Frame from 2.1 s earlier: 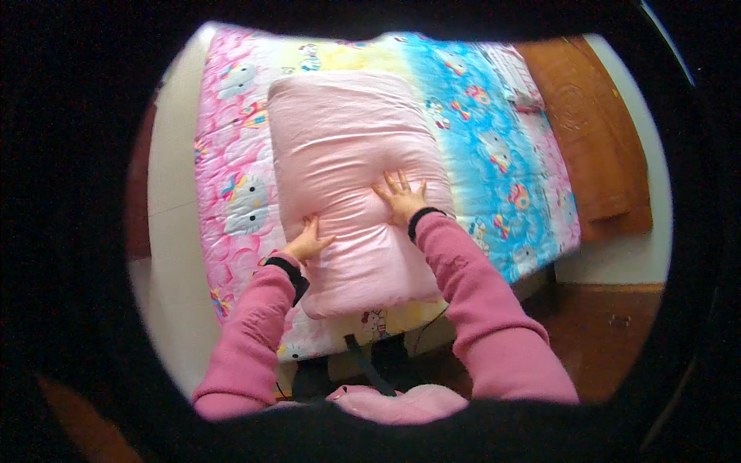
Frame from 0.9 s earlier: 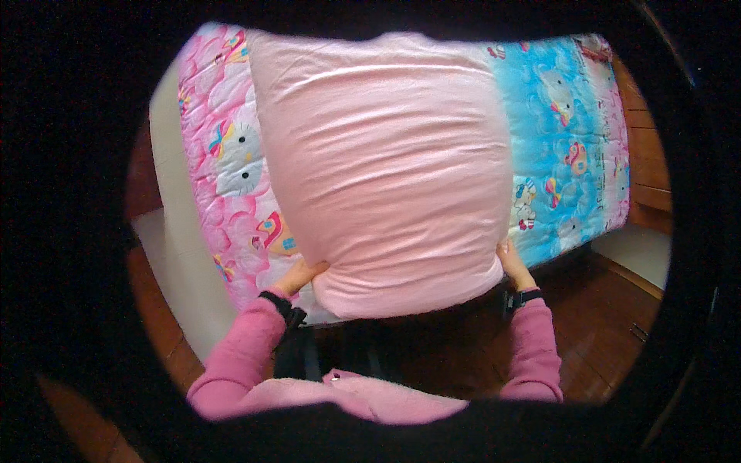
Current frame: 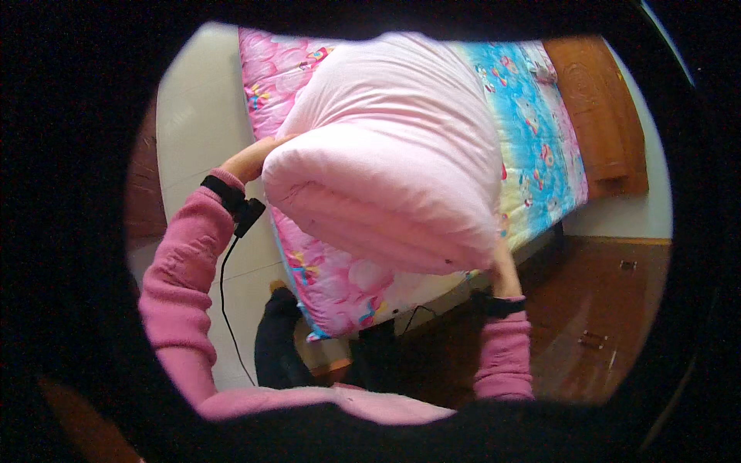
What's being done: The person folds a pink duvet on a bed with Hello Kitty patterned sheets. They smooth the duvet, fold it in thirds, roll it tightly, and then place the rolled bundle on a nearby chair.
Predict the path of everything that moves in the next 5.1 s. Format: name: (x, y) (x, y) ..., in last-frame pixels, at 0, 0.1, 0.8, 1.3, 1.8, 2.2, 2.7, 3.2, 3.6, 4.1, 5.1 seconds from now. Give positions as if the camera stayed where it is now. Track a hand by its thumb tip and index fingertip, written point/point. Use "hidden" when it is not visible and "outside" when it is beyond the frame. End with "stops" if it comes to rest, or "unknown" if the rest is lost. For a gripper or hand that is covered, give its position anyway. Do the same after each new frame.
folded pink duvet: (388, 150) (373, 156) (381, 168) (389, 171) (367, 181) (380, 181) (373, 177) (367, 156) (357, 148) (346, 75) (319, 16)
left hand: (301, 160)/(311, 153) (278, 169)/(287, 168) (256, 186)/(255, 171) (271, 215)/(292, 190) (246, 142)/(266, 113) (243, 165)/(257, 142) (236, 155)/(249, 119) (247, 154)/(256, 150) (258, 173)/(264, 183) (253, 51)/(262, 59) outside
right hand: (490, 228)/(476, 232) (452, 241)/(448, 246) (426, 254)/(421, 257) (361, 280)/(369, 272) (375, 256)/(390, 255) (385, 267)/(396, 267) (393, 255)/(397, 255) (402, 262)/(409, 269) (386, 250)/(394, 248) (341, 214)/(353, 222) (256, 108)/(266, 131)

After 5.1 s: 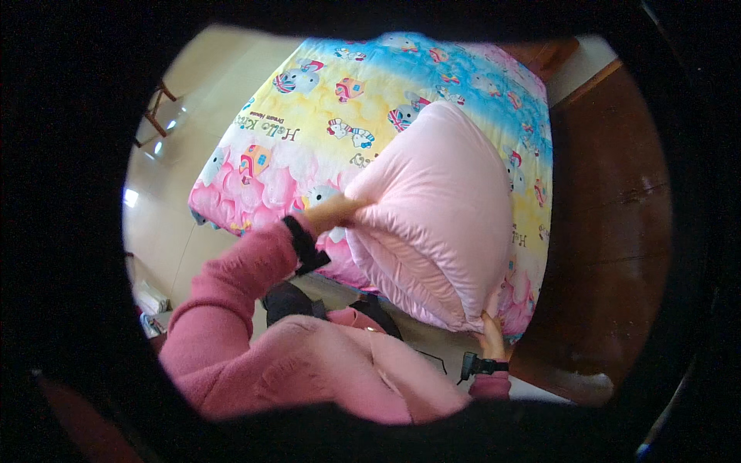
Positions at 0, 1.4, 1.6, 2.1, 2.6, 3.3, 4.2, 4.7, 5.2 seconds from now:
folded pink duvet: (434, 214) (463, 272) (459, 266) (378, 254) (361, 261) (368, 254) (368, 252) (371, 253) (357, 237)
left hand: (366, 213)/(372, 201) (401, 256)/(392, 249) (417, 227)/(407, 222) (293, 193)/(293, 193) (323, 249)/(344, 221) (282, 241)/(288, 243) (287, 277)/(298, 275) (311, 309)/(310, 293) (277, 276)/(268, 252)
right hand: (483, 309)/(483, 308) (441, 365)/(444, 359) (447, 361)/(448, 356) (317, 348)/(324, 345) (325, 278)/(359, 271) (317, 277)/(341, 250) (294, 243)/(320, 218) (296, 240)/(321, 215) (283, 268)/(298, 242)

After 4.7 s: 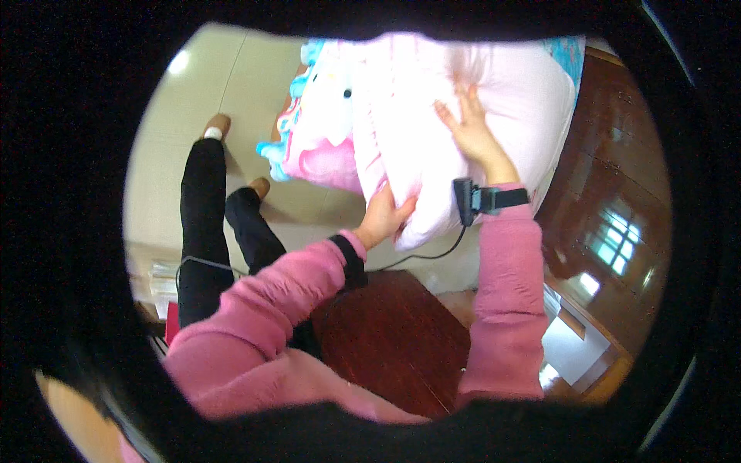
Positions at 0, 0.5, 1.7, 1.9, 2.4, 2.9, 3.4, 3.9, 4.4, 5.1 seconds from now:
folded pink duvet: (457, 127) (462, 110) (494, 109) (494, 109) (505, 112) (487, 117) (474, 118) (492, 71) (459, 6) outside
left hand: (414, 199)/(401, 172) (362, 146)/(354, 107) outside outside (558, 55)/(558, 59) (540, 81)/(533, 91) (528, 83)/(524, 90) outside/(541, 6) outside outside
right hand: (431, 106)/(456, 77) (399, 142)/(428, 108) (434, 64)/(457, 85) (444, 31)/(468, 61) (467, 16)/(483, 64) (466, 18)/(479, 62) (459, 32)/(466, 71) outside/(402, 19) outside outside

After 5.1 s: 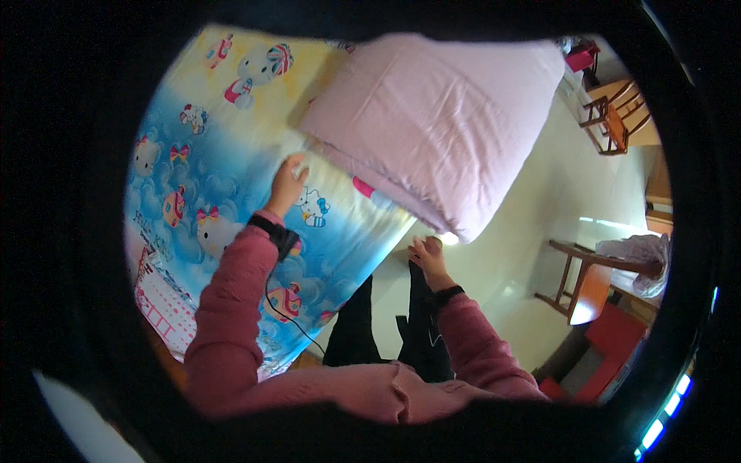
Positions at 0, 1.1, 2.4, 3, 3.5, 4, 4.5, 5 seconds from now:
folded pink duvet: (434, 122) (414, 183) (400, 186) (404, 178) (394, 184) (400, 190) (425, 171) (408, 122)
left hand: (310, 171)/(305, 157) (302, 177)/(304, 165) (374, 172)/(376, 159) (357, 196)/(351, 183) (355, 193)/(377, 167) (303, 166)/(313, 159) (293, 128)/(299, 122) (300, 157)/(302, 155)
right hand: (414, 236)/(418, 234) (372, 174)/(374, 162) (442, 222)/(454, 219) (453, 249)/(470, 239) (467, 224)/(475, 208) (481, 231)/(475, 216) (487, 229)/(469, 212) (455, 227)/(457, 218)

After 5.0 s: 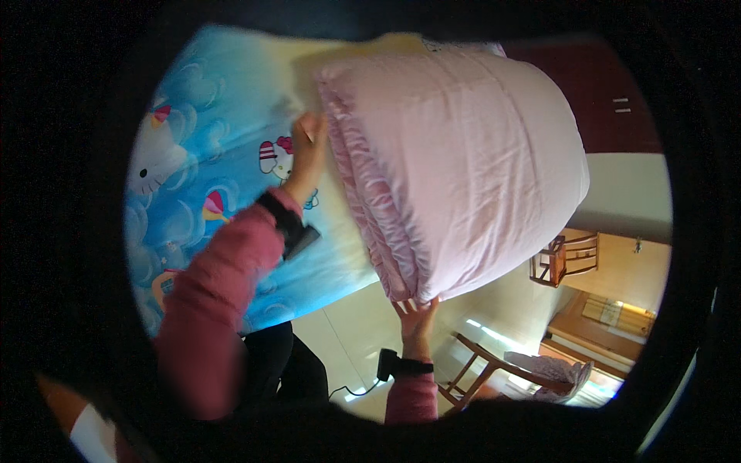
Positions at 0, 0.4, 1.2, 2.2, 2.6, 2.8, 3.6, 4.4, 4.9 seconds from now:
folded pink duvet: (452, 168) (454, 156) (462, 151) (459, 168) (468, 172) (481, 168) (527, 171) (480, 148) (478, 142)
left hand: (328, 120)/(324, 120) (371, 146)/(371, 150) (358, 118)/(347, 108) (423, 245)/(393, 213) (396, 247)/(375, 227) (392, 237)/(366, 225) (325, 201)/(295, 177) (322, 70)/(309, 75) (306, 78)/(298, 90)
right hand: (438, 297)/(434, 288) (409, 258)/(445, 220) (441, 189)/(446, 162) (433, 284)/(465, 249) (419, 295)/(443, 255) (457, 285)/(475, 261) (532, 233)/(537, 217) (527, 79)/(532, 82) (524, 74)/(529, 82)

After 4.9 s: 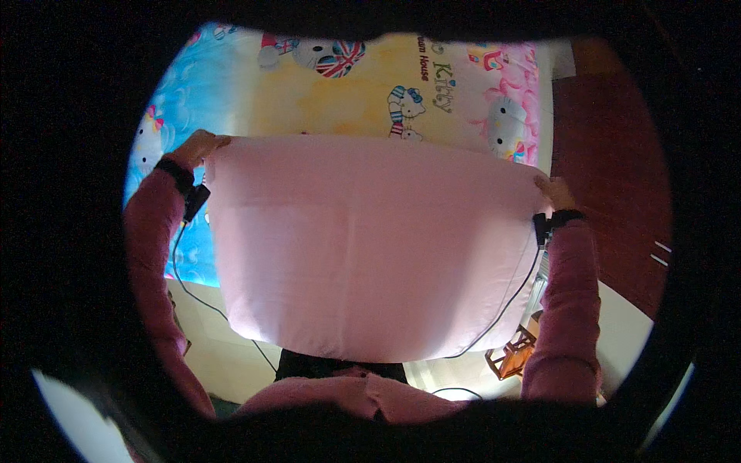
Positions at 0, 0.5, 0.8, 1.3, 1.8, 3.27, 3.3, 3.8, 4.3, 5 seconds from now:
folded pink duvet: (370, 243) (376, 248) (375, 260) (395, 264) (402, 278) (376, 277) (376, 278) (367, 258) (360, 275) (312, 446)
left hand: (232, 143)/(234, 146) (225, 177)/(226, 177) (247, 182)/(221, 157) (350, 255)/(337, 214) (327, 291)/(300, 264) (367, 325)/(359, 311) (367, 324)/(360, 311) (367, 318)/(358, 303) (371, 316)/(363, 303) (360, 430)/(349, 408)
right hand: (532, 173)/(541, 183) (532, 209)/(534, 214) (530, 223)/(552, 208) (466, 277)/(496, 258) (464, 316)/(488, 298) (401, 163)/(404, 139) (401, 161)/(403, 138) (395, 132)/(400, 124) (405, 116)/(404, 119) (195, 328)/(206, 313)

